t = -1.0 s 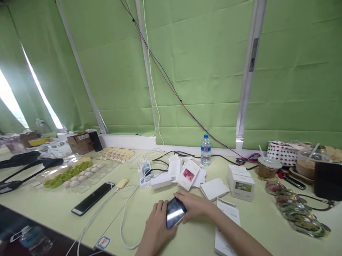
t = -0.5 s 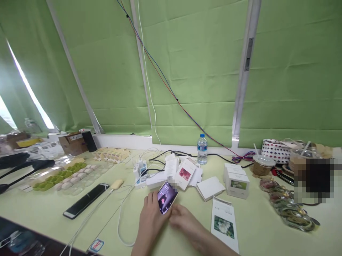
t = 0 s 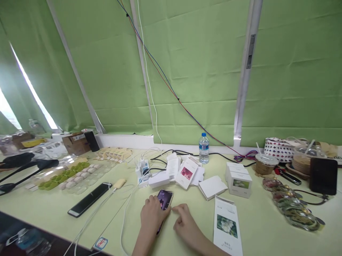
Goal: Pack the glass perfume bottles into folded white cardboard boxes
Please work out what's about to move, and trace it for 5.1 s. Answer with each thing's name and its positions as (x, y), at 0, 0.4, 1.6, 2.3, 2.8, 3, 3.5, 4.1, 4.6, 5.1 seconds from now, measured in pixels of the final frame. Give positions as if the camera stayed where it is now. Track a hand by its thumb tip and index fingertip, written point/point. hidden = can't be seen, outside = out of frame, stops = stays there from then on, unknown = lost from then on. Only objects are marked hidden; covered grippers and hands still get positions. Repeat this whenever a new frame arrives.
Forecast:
smartphone with purple screen: (163, 206) (158, 214) (158, 211) stops
white box with green flower print: (227, 226) (226, 221) (228, 216) (225, 209) (223, 210) (223, 209) (226, 212) (228, 215) stops
left hand: (168, 207)/(159, 203) (152, 219)/(151, 208) unknown
right hand: (177, 229)/(171, 213) (222, 216)/(212, 212) (230, 200)/(227, 188) (232, 203)/(230, 195) (230, 203)/(226, 196) (232, 202)/(228, 195) (241, 199)/(233, 192) (244, 203)/(235, 196) (237, 203)/(229, 191) (237, 200)/(228, 195)

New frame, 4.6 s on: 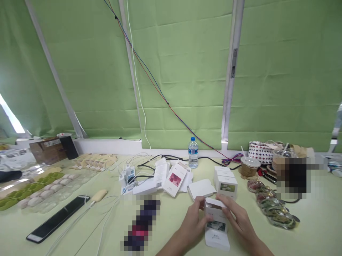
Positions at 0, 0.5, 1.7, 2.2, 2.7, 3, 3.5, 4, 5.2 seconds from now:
white box with green flower print: (216, 223) (216, 222) (215, 221) (215, 222) (215, 221) (215, 220) (216, 216) (208, 199) (212, 210)
left hand: (210, 218)/(209, 203) (209, 216)/(208, 203) (209, 214)/(207, 202) (208, 213)/(207, 202) (207, 213)/(209, 204) (206, 212)/(210, 200) (202, 201)/(203, 191) (214, 219)/(200, 189) (213, 215)/(207, 200)
right hand: (224, 209)/(217, 197) (225, 207)/(216, 201) (224, 206)/(215, 199) (224, 207)/(214, 200) (223, 208)/(214, 201) (224, 207)/(216, 195) (228, 197)/(221, 193) (214, 207)/(208, 205) (224, 209)/(219, 197)

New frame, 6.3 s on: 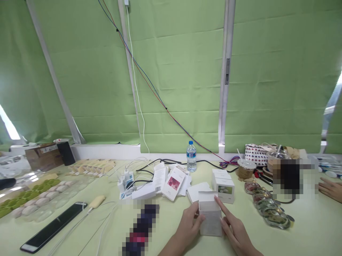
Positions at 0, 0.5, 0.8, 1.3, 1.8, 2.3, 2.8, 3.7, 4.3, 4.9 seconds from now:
white box with green flower print: (211, 216) (221, 218) (221, 219) (223, 214) (222, 222) (219, 215) (222, 213) (221, 198) (222, 214) (223, 215)
white cardboard insert: (198, 191) (198, 191) (200, 192) (199, 183) (189, 191) (189, 189) (204, 198) (213, 210) (227, 192) (224, 195)
left hand: (205, 214)/(207, 212) (200, 208)/(201, 213) (199, 200)/(197, 188) (199, 192)/(192, 176) (176, 188)/(198, 190) (189, 197)/(193, 177) (213, 212)/(198, 181) (223, 225)/(199, 186) (218, 215)/(211, 192) (213, 219)/(215, 196)
right hand: (223, 217)/(217, 198) (234, 217)/(227, 213) (232, 217)/(228, 214) (237, 211)/(231, 207) (235, 222)/(230, 217) (234, 214)/(229, 215) (235, 213)/(228, 204) (224, 220)/(222, 217) (245, 187)/(239, 182) (237, 186)/(232, 186)

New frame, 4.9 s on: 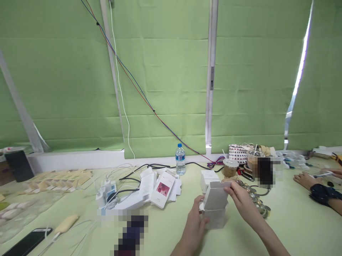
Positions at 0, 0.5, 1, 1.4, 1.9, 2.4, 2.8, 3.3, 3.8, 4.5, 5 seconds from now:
white box with green flower print: (215, 217) (214, 215) (214, 215) (213, 214) (214, 216) (214, 213) (214, 214) (213, 213) (213, 212) (211, 208) (182, 204)
white cardboard insert: (216, 196) (213, 196) (213, 202) (211, 204) (214, 204) (213, 205) (213, 206) (212, 204) (211, 203) hidden hidden
left hand: (205, 223)/(206, 199) (204, 221)/(205, 205) (204, 220)/(207, 202) (205, 219)/(209, 205) (208, 215)/(210, 205) (210, 212)/(207, 207) (208, 214)/(206, 206) (207, 213)/(207, 200) (207, 211)/(202, 193) (204, 208)/(201, 194) (187, 202)/(192, 192)
right hand: (226, 186)/(221, 187) (219, 193)/(217, 198) (222, 206)/(218, 205) (222, 212)/(217, 209) (224, 207)/(219, 209) (226, 206)/(222, 212) (226, 208)/(223, 213) (225, 211)/(219, 206) (227, 214)/(219, 203) unknown

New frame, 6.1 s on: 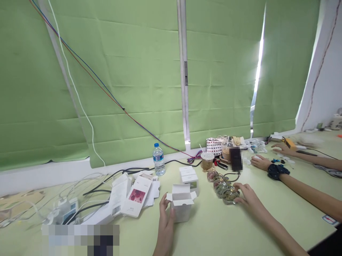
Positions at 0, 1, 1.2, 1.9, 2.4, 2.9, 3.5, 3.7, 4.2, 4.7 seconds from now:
green-tinted glass perfume bottle: (231, 196) (223, 192) (216, 202) (217, 221) (217, 221) (216, 221) (216, 221) (214, 219) (210, 213) (208, 213)
clear perfume cap: hidden hidden hidden hidden hidden hidden hidden hidden (231, 217) (227, 224)
left hand: (170, 205)/(166, 194) (189, 244)/(186, 227) unknown
right hand: (237, 196)/(233, 187) (227, 185)/(221, 184) (219, 193)/(215, 194) (235, 194)/(231, 191) (237, 183)/(234, 182) (238, 192)/(231, 186) unknown

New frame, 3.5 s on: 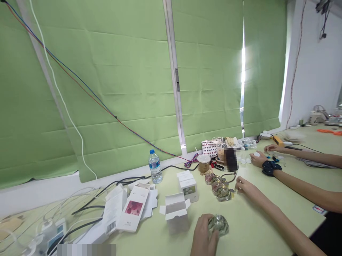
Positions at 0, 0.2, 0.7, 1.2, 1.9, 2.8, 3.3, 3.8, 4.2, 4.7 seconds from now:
green-tinted glass perfume bottle: (218, 225) (215, 223) (211, 217) (209, 218) (209, 217) (212, 223) stops
clear perfume cap: hidden hidden (232, 219) (229, 227) hidden (234, 219) stops
small perfume spray nozzle: hidden hidden hidden hidden (226, 229) (208, 206) stops
left hand: (214, 235)/(216, 221) (211, 231)/(212, 217) (210, 229)/(212, 212) (228, 247)/(235, 245) (217, 235)/(223, 231) (207, 222)/(210, 210) (208, 221)/(209, 206) stops

